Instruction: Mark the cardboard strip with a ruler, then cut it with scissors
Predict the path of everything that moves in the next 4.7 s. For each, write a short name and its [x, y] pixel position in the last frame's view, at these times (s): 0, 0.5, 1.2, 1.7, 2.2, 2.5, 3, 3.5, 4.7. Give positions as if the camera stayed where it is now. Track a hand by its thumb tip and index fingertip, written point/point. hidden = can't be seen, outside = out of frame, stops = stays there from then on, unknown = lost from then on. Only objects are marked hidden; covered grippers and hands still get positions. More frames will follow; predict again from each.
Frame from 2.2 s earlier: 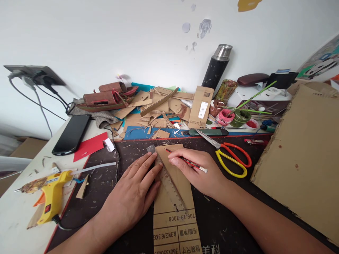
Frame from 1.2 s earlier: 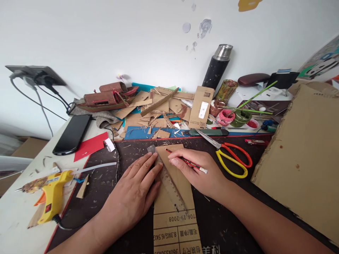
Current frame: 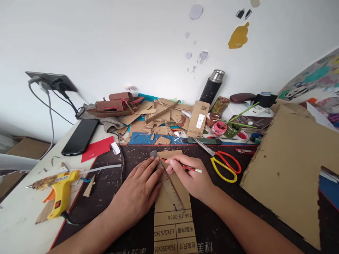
clear plastic ruler: [168, 183] [168, 185] [168, 184] [168, 185] [168, 184] [168, 184] [168, 185] [167, 188] [170, 194]
red pencil: [182, 165] [178, 161] [176, 161] [177, 162] [181, 165] [184, 169] [186, 172] [189, 169] [194, 158]
left hand: [160, 182]/[164, 168] [159, 182]/[165, 167] [159, 182]/[165, 166] [159, 181]/[165, 167] [160, 182]/[164, 169] [159, 181]/[164, 168] [159, 182]/[164, 168] [160, 182]/[163, 171] [163, 187]/[167, 177]
right hand: [170, 161]/[165, 167] [167, 156]/[162, 162] [165, 156]/[161, 161] [165, 156]/[162, 162] [169, 158]/[166, 168] [172, 161]/[170, 173] [173, 163]/[173, 178] [175, 161]/[173, 173] [184, 148]/[178, 159]

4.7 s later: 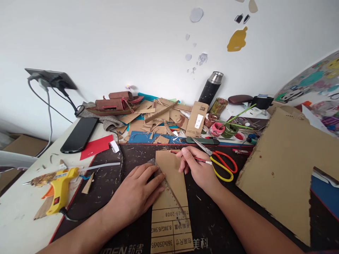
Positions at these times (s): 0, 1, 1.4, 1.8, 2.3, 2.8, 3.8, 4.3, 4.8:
clear plastic ruler: [167, 192] [171, 198] [164, 187] [165, 186] [160, 182] [161, 183] stops
printed cardboard strip: [170, 199] [182, 197] [182, 198] [183, 197] stops
left hand: [161, 185]/[165, 176] [165, 200]/[173, 191] [163, 185]/[168, 174] [164, 182]/[169, 167] [160, 176]/[168, 163] [161, 177]/[169, 164] stops

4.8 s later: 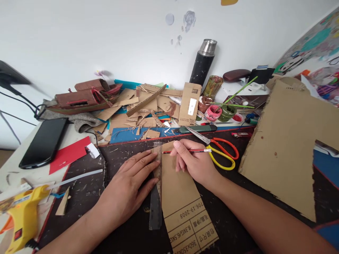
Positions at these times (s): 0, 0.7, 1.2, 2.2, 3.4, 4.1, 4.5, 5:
red pencil: [186, 151] [187, 151] [188, 151] [187, 151] [186, 150] [185, 152] [185, 155] [186, 158]
right hand: [173, 140]/[171, 156] [175, 139]/[173, 156] [175, 140]/[172, 156] [174, 139]/[169, 153] [173, 140]/[169, 152] [172, 142]/[169, 155] [171, 145]/[169, 159] [171, 148]/[170, 163]

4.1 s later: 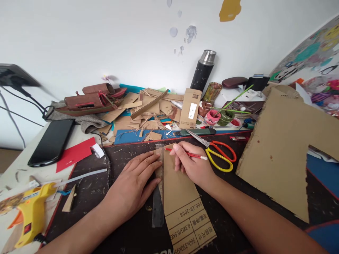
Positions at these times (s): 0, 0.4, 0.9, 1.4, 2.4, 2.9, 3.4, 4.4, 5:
clear plastic ruler: [159, 184] [159, 184] [159, 184] [159, 184] [159, 184] [165, 194] [193, 209] [188, 204] [182, 184]
red pencil: [186, 154] [186, 157] [186, 159] [187, 162] [187, 164] [196, 151] [200, 146] [196, 148] [196, 148]
printed cardboard strip: [179, 195] [179, 195] [179, 195] [179, 195] [179, 195] [179, 195] [181, 197] [176, 202] [175, 199]
left hand: [159, 178]/[163, 164] [159, 178]/[163, 164] [159, 178]/[163, 164] [159, 178]/[163, 164] [159, 178]/[164, 163] [160, 182]/[163, 173] [176, 206]/[184, 185] [180, 208]/[185, 192] [170, 185]/[174, 170]
right hand: [173, 144]/[170, 156] [173, 147]/[171, 160] [173, 149]/[171, 164] [172, 151]/[172, 168] [171, 153]/[173, 173] [184, 139]/[179, 154] [189, 133]/[183, 148] [184, 137]/[179, 151] [185, 135]/[179, 150]

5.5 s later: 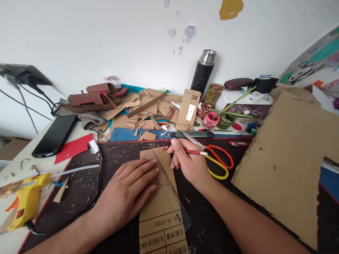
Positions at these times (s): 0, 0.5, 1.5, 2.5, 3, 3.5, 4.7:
red pencil: [185, 151] [183, 153] [182, 154] [181, 155] [181, 155] stops
right hand: [172, 138]/[169, 153] [171, 139]/[168, 155] [169, 142]/[166, 157] [168, 143]/[165, 158] [166, 144]/[164, 159] [165, 146]/[165, 161] [164, 146]/[164, 162]

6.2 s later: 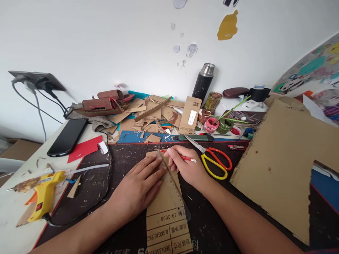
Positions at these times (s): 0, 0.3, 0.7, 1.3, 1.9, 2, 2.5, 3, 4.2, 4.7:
clear plastic ruler: [172, 186] [171, 186] [171, 186] [171, 185] [171, 185] [171, 185] [171, 185] [160, 208] [165, 194] [161, 192]
red pencil: [179, 156] [179, 157] [180, 160] [183, 164] [183, 166] [182, 166] [186, 164] [200, 147] [194, 148] [191, 148]
left hand: [159, 180]/[168, 168] [159, 181]/[168, 168] [159, 180]/[167, 168] [159, 180]/[168, 168] [159, 180]/[167, 168] [159, 180]/[167, 168] [159, 180]/[168, 168] [162, 188]/[168, 183] [164, 185]/[172, 178] [161, 174]/[166, 162]
right hand: [168, 147]/[164, 158] [167, 148]/[165, 159] [168, 151]/[167, 162] [169, 153]/[170, 169] [167, 155]/[174, 174] [167, 155]/[173, 174] [170, 152]/[174, 171] [188, 131]/[183, 147] [185, 134]/[179, 150] [183, 135]/[178, 150]

